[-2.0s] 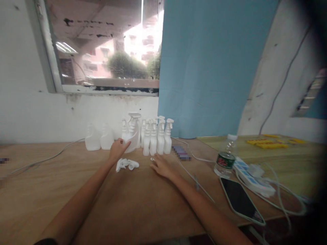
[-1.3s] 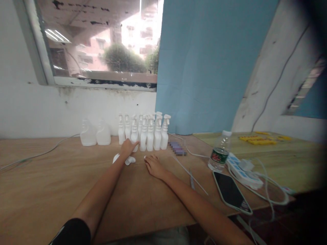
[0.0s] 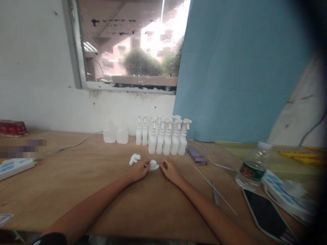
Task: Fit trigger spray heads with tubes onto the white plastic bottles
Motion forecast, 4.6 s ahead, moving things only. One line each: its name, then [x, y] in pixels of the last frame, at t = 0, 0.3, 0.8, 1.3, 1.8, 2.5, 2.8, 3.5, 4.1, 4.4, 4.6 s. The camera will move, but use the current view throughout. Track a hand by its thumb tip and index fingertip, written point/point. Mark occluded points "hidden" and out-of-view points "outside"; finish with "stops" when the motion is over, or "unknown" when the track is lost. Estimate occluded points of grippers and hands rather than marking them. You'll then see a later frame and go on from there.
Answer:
thin translucent dip tube: [215, 190] [215, 190] [215, 190] [215, 190] [215, 190] [215, 190] [215, 190] [215, 190] [207, 163] [180, 165] [165, 157]
left hand: [150, 165]/[151, 165] [150, 167]/[150, 169] [150, 166]/[153, 164] [152, 174]/[154, 167] [154, 174]/[154, 167] [154, 173]/[157, 166] [154, 173]/[156, 165] [152, 173]/[155, 167] [153, 174]/[153, 168] [154, 176]/[154, 171] [154, 177]/[157, 170]
right hand: [162, 165]/[162, 166] [161, 162]/[158, 161] [156, 172]/[155, 165] [156, 172]/[154, 166] [158, 173]/[155, 166] [156, 172]/[152, 166] [157, 170]/[153, 163] [196, 166]/[196, 165] [183, 146]/[182, 145] [157, 159]/[161, 164] [157, 160]/[160, 165]

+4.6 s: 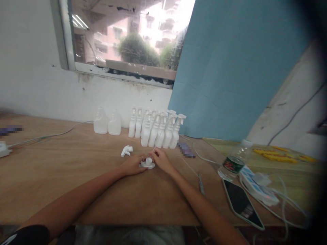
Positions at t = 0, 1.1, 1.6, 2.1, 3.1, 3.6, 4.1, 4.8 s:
white plastic bottle: [114, 125] [114, 125] [114, 125] [123, 127] [127, 141] [124, 147] stops
white trigger spray head: [148, 163] [149, 160] [187, 141] [186, 137] [185, 141] [184, 141] [190, 141] [187, 141]
thin translucent dip tube: [159, 149] hidden [176, 133] hidden hidden hidden hidden hidden
left hand: [146, 168]/[149, 161] [149, 163]/[150, 150] [123, 120]/[114, 114] [124, 126]/[120, 121] [126, 145]/[126, 135] [123, 140]/[122, 138] [121, 137]/[116, 141] [119, 136]/[114, 143]
right hand: [150, 152]/[153, 157] [157, 161]/[145, 156] [181, 143]/[181, 139] [185, 139]/[183, 139] [185, 141]/[183, 143] [182, 141]/[180, 143] [190, 141]/[188, 142] [186, 141]/[185, 143]

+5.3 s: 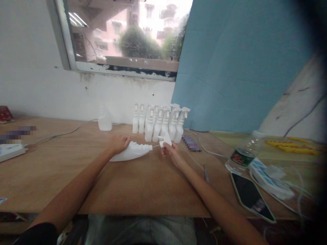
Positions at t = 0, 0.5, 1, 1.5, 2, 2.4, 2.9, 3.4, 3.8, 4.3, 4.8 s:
white plastic bottle: [131, 151] [133, 154] [141, 151] [142, 150] [142, 151] [142, 151] [142, 151] [144, 153] [126, 152] [123, 155] [122, 154]
white trigger spray head: [166, 140] [159, 149] [165, 146] [167, 146] [167, 146] [166, 145] [166, 146] [167, 146] [158, 153] stops
left hand: [131, 137]/[125, 144] [135, 140]/[128, 146] [142, 154]/[140, 142] [142, 159]/[142, 142] [142, 161]/[143, 144] [142, 161]/[144, 144] [142, 161]/[143, 143] [142, 162]/[144, 146] [150, 163]/[149, 145] [147, 160]/[151, 145] [145, 160]/[149, 149]
right hand: [165, 144]/[164, 144] [153, 154]/[153, 149] [159, 148]/[160, 146] [161, 151]/[161, 143] [162, 148]/[162, 146] [162, 148]/[164, 144] [162, 149]/[163, 149] [162, 148]/[165, 153] [157, 150]/[156, 159] [156, 149]/[155, 159] [154, 150]/[154, 160]

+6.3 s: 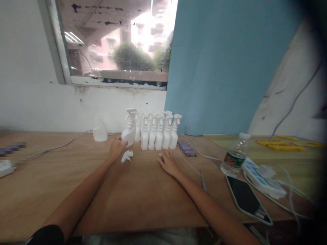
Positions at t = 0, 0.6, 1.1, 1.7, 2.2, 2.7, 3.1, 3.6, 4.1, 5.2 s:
white plastic bottle: [129, 133] [134, 134] [138, 134] [136, 138] stops
white trigger spray head: [132, 112] [135, 116] [138, 117] [137, 119] stops
white trigger spray head: [127, 156] [127, 156] [130, 157] [133, 158] [140, 165] stops
small white ring gasket: [161, 154] [161, 154] [161, 154] [153, 160] [152, 161] [151, 156] hidden hidden hidden hidden
left hand: [127, 141]/[123, 139] [136, 144]/[132, 144] [140, 144]/[134, 143] [137, 162]/[138, 157] [144, 169]/[148, 161] [145, 164]/[145, 164] [144, 164]/[144, 164] [144, 165]/[147, 162] [146, 170]/[147, 163] [145, 170]/[145, 164]
right hand: [159, 160]/[160, 151] [159, 159]/[159, 155] [159, 159]/[159, 155] [156, 161]/[153, 162] [154, 161]/[152, 161] [153, 157]/[150, 157] [149, 164]/[143, 159] [148, 167]/[147, 162] [148, 167]/[145, 164] [155, 195]/[146, 188]

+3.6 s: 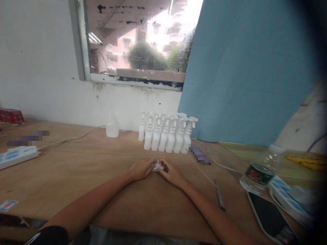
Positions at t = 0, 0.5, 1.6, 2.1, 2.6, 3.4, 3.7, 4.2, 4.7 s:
thin translucent dip tube: [207, 176] [207, 176] [207, 176] [207, 176] [207, 176] [207, 176] [207, 176] [193, 166] [164, 150]
right hand: [159, 169]/[158, 164] [159, 170]/[156, 165] [168, 201]/[159, 192] unknown

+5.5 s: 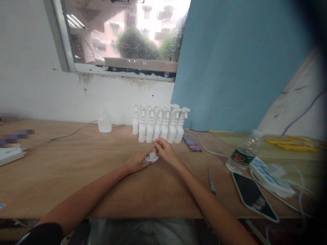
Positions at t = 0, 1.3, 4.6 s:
right hand: [154, 144]/[154, 144] [153, 151]/[154, 153] unknown

